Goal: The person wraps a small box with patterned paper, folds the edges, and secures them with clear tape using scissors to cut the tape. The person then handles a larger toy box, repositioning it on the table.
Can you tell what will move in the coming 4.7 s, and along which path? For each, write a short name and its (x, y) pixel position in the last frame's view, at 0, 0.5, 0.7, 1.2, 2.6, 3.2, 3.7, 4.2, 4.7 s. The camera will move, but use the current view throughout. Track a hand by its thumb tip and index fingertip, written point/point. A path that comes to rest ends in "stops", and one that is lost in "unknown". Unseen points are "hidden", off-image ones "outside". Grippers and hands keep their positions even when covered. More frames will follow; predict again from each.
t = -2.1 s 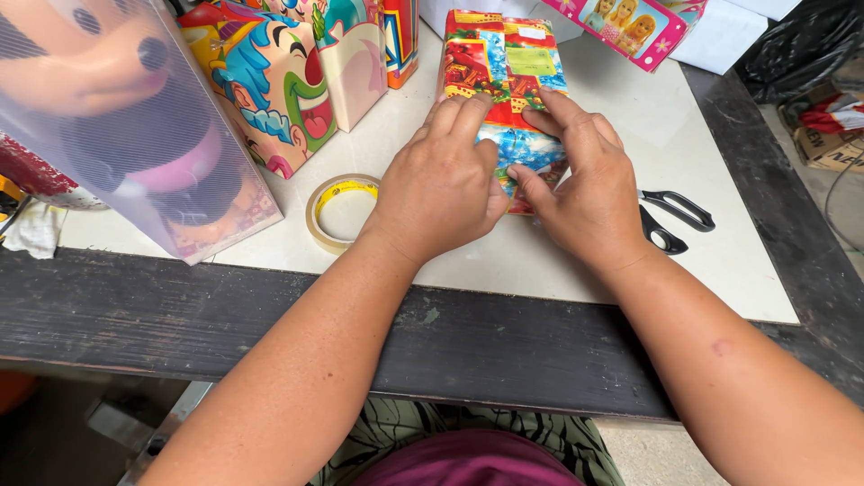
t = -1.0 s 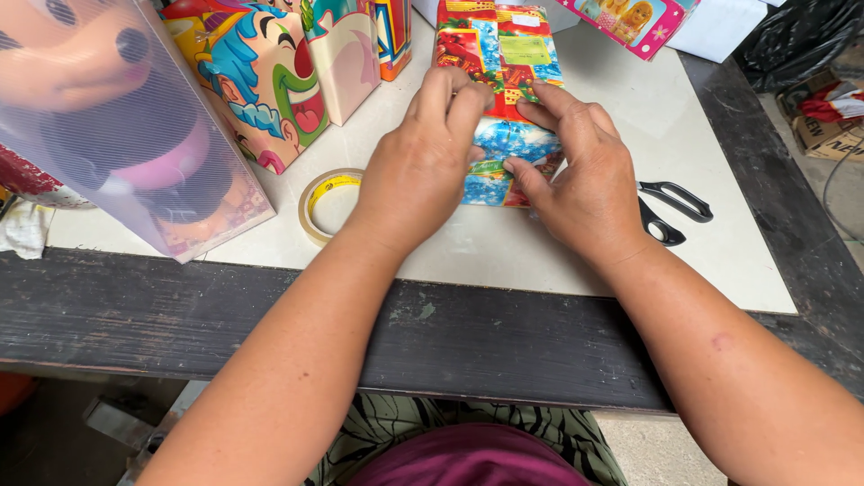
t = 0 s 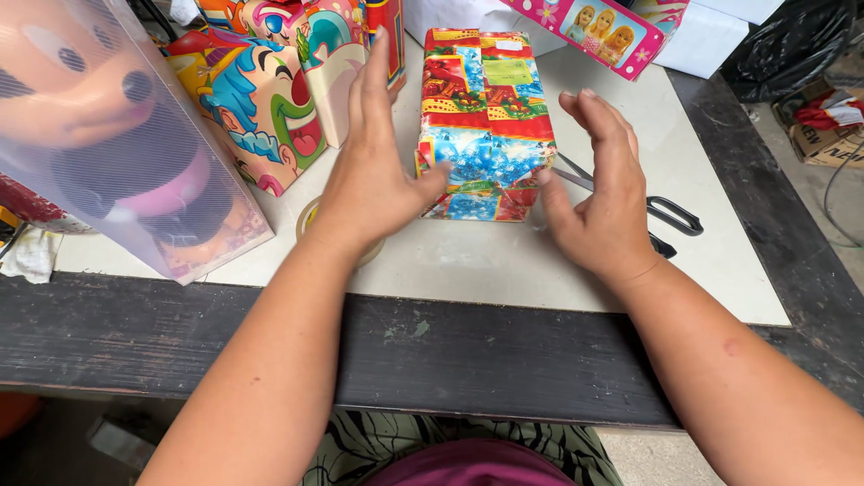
small box wrapped in colorful patterned paper: (485, 121) (497, 119) (494, 121) (494, 126) (523, 136) (518, 128) (517, 115) (512, 106) (512, 106)
roll of clear tape with yellow core: (324, 229) (324, 229) (324, 229) (324, 229) (324, 229) (324, 229) (324, 229) (349, 238) (492, 238)
left hand: (445, 172)/(374, 35) (475, 177)/(400, 56) (450, 153)/(380, 59) (433, 153)/(440, 111) (496, 215)/(425, 86) (491, 177)/(438, 80) (441, 223)/(429, 89) (343, 193)/(350, 193) (463, 199)/(472, 178)
right hand: (544, 168)/(585, 89) (505, 181)/(550, 98) (553, 152)/(589, 87) (550, 153)/(545, 124) (525, 216)/(528, 155) (499, 230)/(542, 138) (499, 211)/(557, 133) (548, 225)/(575, 182) (473, 294)/(491, 280)

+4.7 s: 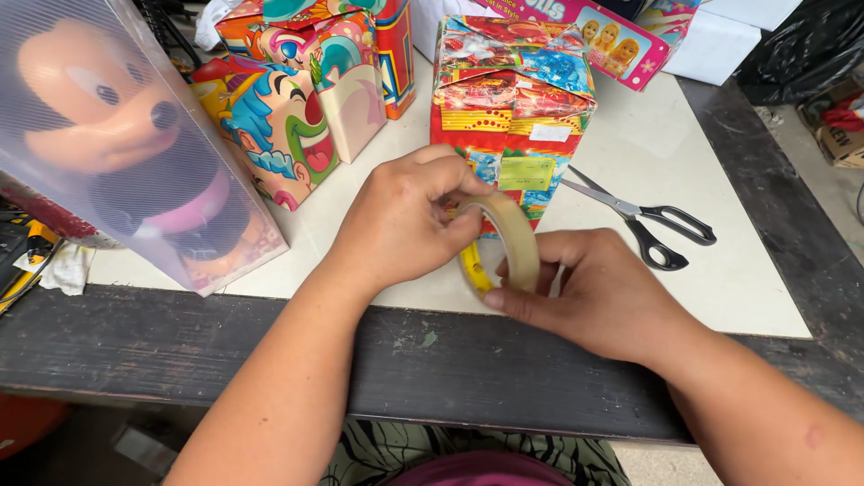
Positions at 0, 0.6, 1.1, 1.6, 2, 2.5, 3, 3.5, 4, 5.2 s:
roll of clear tape with yellow core: (499, 248) (526, 250) (519, 259) (497, 274) (497, 286) (496, 261) (495, 263) stops
black-handled scissors: (632, 212) (632, 212) (632, 212) (632, 212) (632, 212) (634, 215) (620, 212) (612, 206) (656, 223) (595, 221)
left hand: (474, 212)/(482, 192) (494, 223)/(506, 200) (493, 211)/(496, 201) (492, 214)/(491, 206) (488, 197)/(488, 189) (507, 257)/(499, 189) (508, 261)/(507, 189) (507, 263)/(510, 193) (505, 267)/(509, 190) (507, 274)/(516, 201)
right hand: (485, 302)/(501, 288) (499, 288)/(527, 293) (491, 300)/(527, 302) (501, 333)/(505, 318) (488, 308)/(525, 319) (660, 255)/(664, 231) (635, 253)/(638, 221) (628, 234)/(633, 190) (699, 287)/(654, 201) (646, 249)/(601, 202)

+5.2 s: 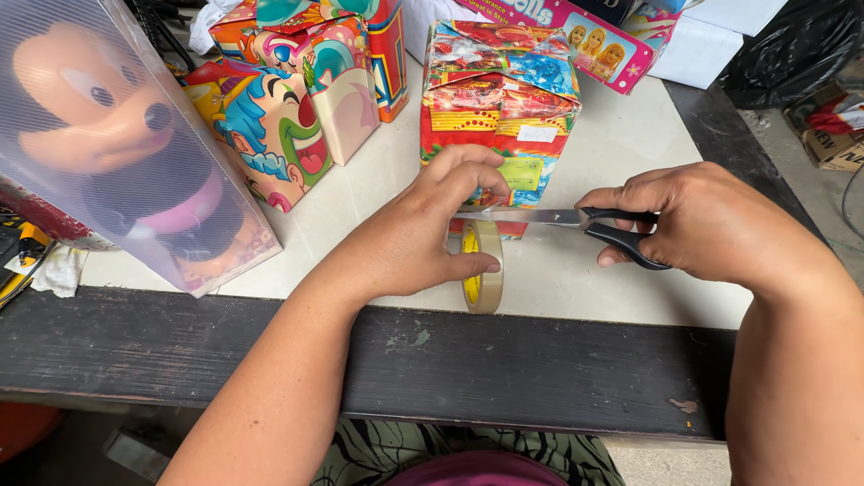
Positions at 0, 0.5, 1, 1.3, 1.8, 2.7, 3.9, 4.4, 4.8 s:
roll of clear tape with yellow core: (482, 266) (482, 266) (484, 266) (484, 258) (491, 257) (590, 262) (570, 219) stops
black-handled scissors: (581, 219) (575, 228) (581, 233) (584, 236) (591, 236) (617, 228) (606, 242) stops
small piece of clear tape: hidden hidden hidden (490, 211) (480, 210) hidden (635, 117) (646, 129) (645, 135)
left hand: (494, 272)/(502, 199) (490, 274)/(496, 204) (490, 280)/(486, 204) (484, 277)/(482, 194) (494, 286)/(482, 183) (581, 297)/(624, 246) (633, 232)/(614, 116) (637, 241)/(616, 118) (645, 237)/(634, 138)
right hand: (632, 245)/(587, 200) (597, 299)/(583, 214) (610, 298)/(598, 233) (644, 259)/(593, 225) (616, 313)/(592, 218) (617, 244)/(629, 221) (658, 130)/(640, 114) (670, 135)/(660, 138) (664, 145)/(659, 147)

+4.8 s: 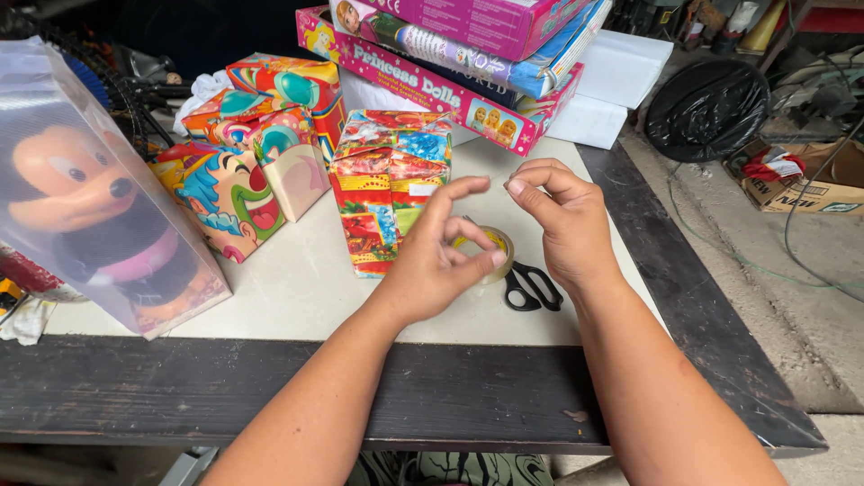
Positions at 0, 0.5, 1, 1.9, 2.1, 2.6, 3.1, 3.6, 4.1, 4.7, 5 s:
small piece of clear tape: (499, 182) (473, 187) (468, 188) (468, 189) (475, 189) (481, 202) (411, 197) (384, 212) (394, 215) stops
left hand: (501, 259)/(484, 185) (471, 211)/(458, 176) (471, 212)/(456, 178) (470, 215)/(454, 175) (457, 216)/(452, 175) (357, 181)/(305, 112) (379, 210)/(343, 156) (381, 201)/(366, 155) (378, 214)/(371, 159) (381, 229)/(375, 156) (389, 226)/(377, 158)
right hand: (513, 189)/(511, 191) (493, 200)/(487, 198) (489, 202)/(486, 200) (487, 202)/(485, 202) (490, 200)/(489, 203) (486, 216)/(498, 196) (426, 238)/(434, 195) (435, 259)/(403, 220) (445, 250)/(411, 233) stops

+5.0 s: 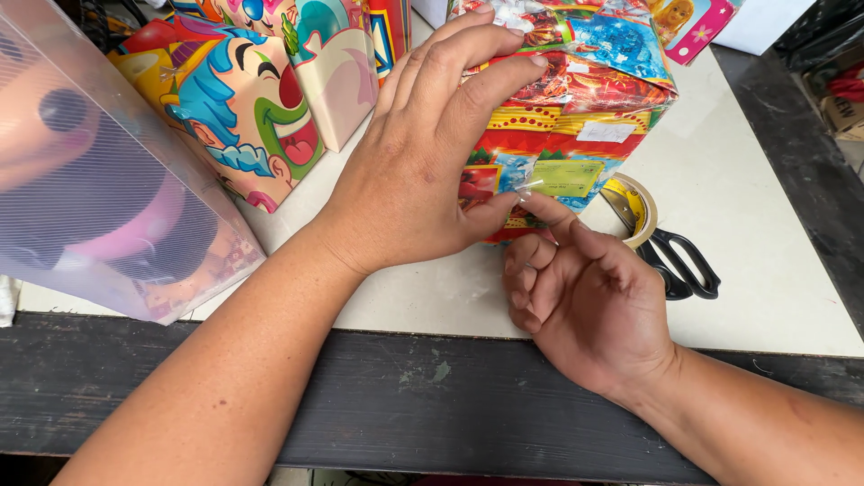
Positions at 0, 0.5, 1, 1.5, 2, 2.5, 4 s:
small box wrapped in colorful patterned paper: (558, 119) (563, 116) (562, 119) (561, 119) (510, 130) (549, 143) (457, 91)
left hand: (503, 191)/(531, 67) (520, 162)/(525, 71) (531, 169)/(527, 77) (524, 208)/(550, 78) (316, 37)/(360, 5) (471, 113)/(471, 141) (392, 100)/(370, 95)
right hand: (585, 223)/(523, 206) (589, 230)/(523, 202) (591, 227)/(523, 200) (573, 227)/(513, 229) (609, 219)/(659, 160) (507, 225)/(684, 126) (455, 177)/(489, 102)

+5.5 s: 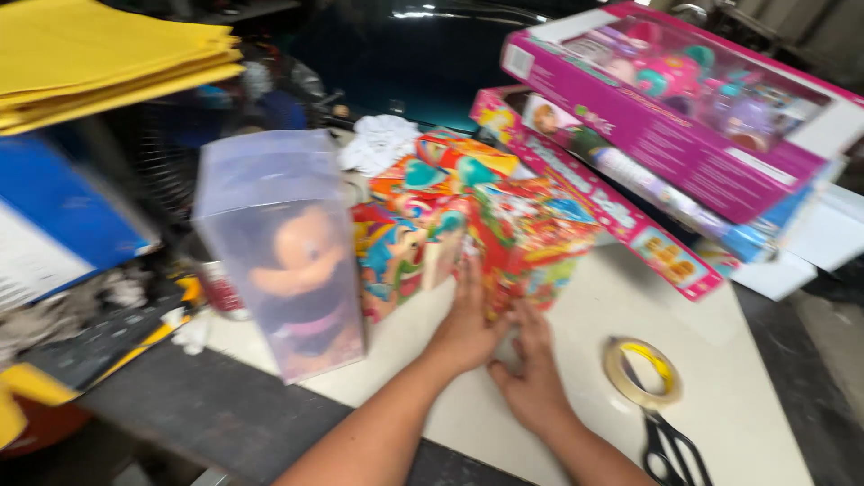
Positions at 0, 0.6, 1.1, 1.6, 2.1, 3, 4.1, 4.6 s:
small box wrapped in colorful patterned paper: (527, 246) (530, 240) (529, 241) (526, 258) (501, 246) (508, 247) (502, 251) (502, 251)
magenta Tea Time playset box: (682, 101) (682, 101) (682, 101) (682, 101) (682, 101) (682, 101) (663, 102) (775, 68)
left hand: (514, 315)/(466, 256) (516, 309)/(501, 256) (513, 312)/(492, 267) (509, 313)/(475, 260) (499, 298)/(442, 241) (515, 309)/(471, 246) (543, 337)/(536, 274) (593, 349)/(571, 276)
right hand: (491, 364)/(515, 297) (525, 337)/(551, 280) (560, 313)/(604, 266) (577, 312)/(570, 274) (498, 356)/(524, 285) (532, 331)/(552, 281) (769, 148)/(745, 158) outside

